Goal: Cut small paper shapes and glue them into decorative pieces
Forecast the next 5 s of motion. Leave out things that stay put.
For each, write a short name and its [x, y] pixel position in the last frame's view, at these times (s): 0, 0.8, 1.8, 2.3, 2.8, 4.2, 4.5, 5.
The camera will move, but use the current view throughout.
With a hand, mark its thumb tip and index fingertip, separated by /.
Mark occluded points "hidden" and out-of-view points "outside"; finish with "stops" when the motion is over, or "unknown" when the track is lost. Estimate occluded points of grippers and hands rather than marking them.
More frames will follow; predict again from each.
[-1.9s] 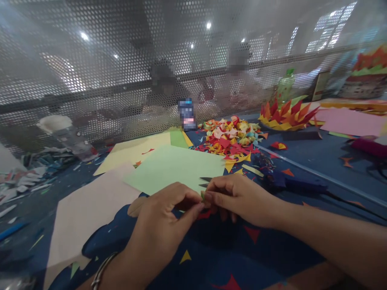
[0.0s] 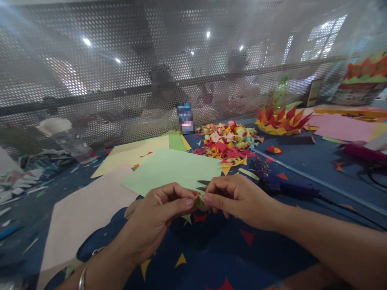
blue hot glue gun: [287, 186] [287, 186] [287, 186] [287, 186] [287, 186] [289, 163] [284, 165] [277, 190]
small peach and green paper petal: [200, 201] [198, 204] [201, 204] [205, 199] [201, 203] [212, 202] stops
left hand: [198, 200]/[195, 201] [197, 198]/[195, 201] [200, 203]/[198, 204] [197, 199]/[198, 200] [198, 204]/[200, 201] [201, 204]/[200, 209] stops
right hand: [202, 201]/[209, 208] [201, 208]/[208, 211] [206, 206]/[208, 212] [209, 197]/[209, 202] [208, 205]/[208, 210] [300, 171]/[301, 187] [294, 173]/[295, 190] unknown

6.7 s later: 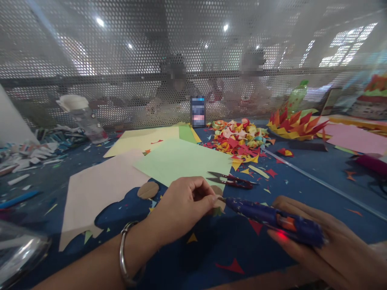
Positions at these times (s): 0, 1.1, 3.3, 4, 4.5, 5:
red-handled thread snips: [233, 181] [233, 181] [233, 181] [225, 178] [244, 148] [252, 155]
blue hot glue gun: [279, 221] [293, 174] [300, 193] stops
small peach and green paper petal: [219, 203] [218, 195] [234, 194] stops
left hand: [215, 198]/[214, 203] [219, 187]/[215, 192] unknown
right hand: [271, 231]/[270, 228] [291, 179]/[298, 178] [248, 188]/[250, 199] [234, 179]/[232, 178] [248, 156]/[248, 159] [255, 159]/[256, 159]

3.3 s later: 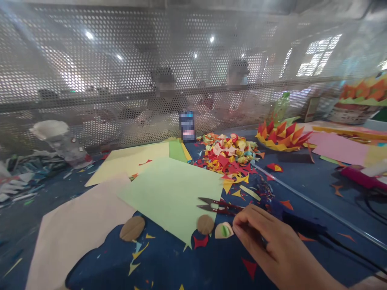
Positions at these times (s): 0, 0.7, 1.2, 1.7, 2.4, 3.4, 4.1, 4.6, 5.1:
red-handled thread snips: [221, 207] [216, 206] [232, 174] [242, 177] [236, 180] [208, 191] [203, 207] stops
pale yellow paper strip: [250, 193] [250, 193] [250, 193] [250, 193] [250, 193] [185, 200] [183, 198] [184, 201] [184, 201]
right hand: [238, 226]/[240, 239] [225, 210]/[223, 208] [237, 184]/[237, 187] [244, 182]/[246, 181] [234, 188]/[244, 192] [198, 193]/[205, 210] [192, 212]/[203, 223] stops

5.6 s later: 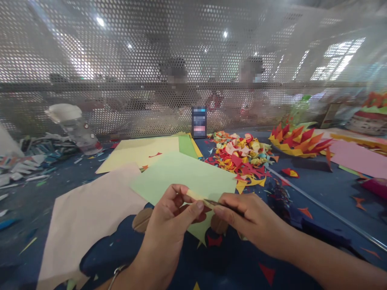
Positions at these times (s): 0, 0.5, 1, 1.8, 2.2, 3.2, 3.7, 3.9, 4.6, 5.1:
red-handled thread snips: [223, 207] [224, 207] [224, 208] [223, 210] [224, 210] [227, 211] [228, 212] [227, 212] [228, 216] [227, 212]
pale yellow paper strip: [198, 199] [200, 200] [201, 201] [203, 204] [205, 205] [210, 206] [212, 209] [212, 210] [213, 213] [200, 229]
left hand: [205, 198]/[190, 196] [208, 201]/[192, 197] [210, 201]/[195, 199] [213, 206]/[195, 199] [216, 210]/[197, 202] [213, 206]/[208, 217] [217, 210]/[211, 222] [218, 212]/[212, 224] [220, 217]/[211, 228] [204, 217]/[199, 227]
right hand: [214, 210]/[226, 227] [214, 210]/[228, 227] [214, 212]/[225, 227] [212, 216]/[228, 228] [213, 214]/[227, 229] [215, 215]/[230, 229] [217, 217]/[226, 231] [217, 217]/[223, 231] [215, 218]/[227, 232] [216, 214]/[225, 230]

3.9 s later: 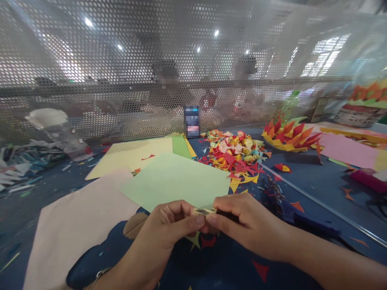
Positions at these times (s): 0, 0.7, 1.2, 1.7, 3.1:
red-handled thread snips: [219, 213] [220, 216] [219, 213] [212, 203] [226, 190]
pale yellow paper strip: [204, 211] [204, 215] [193, 232] stops
left hand: [208, 214]/[203, 227] [210, 219]/[201, 231] [196, 219]/[191, 230] [195, 206]/[196, 197] [183, 205]/[187, 206]
right hand: [208, 218]/[216, 232] [206, 220]/[220, 233] [207, 216]/[217, 231] [209, 210]/[222, 222] [216, 199]/[213, 188]

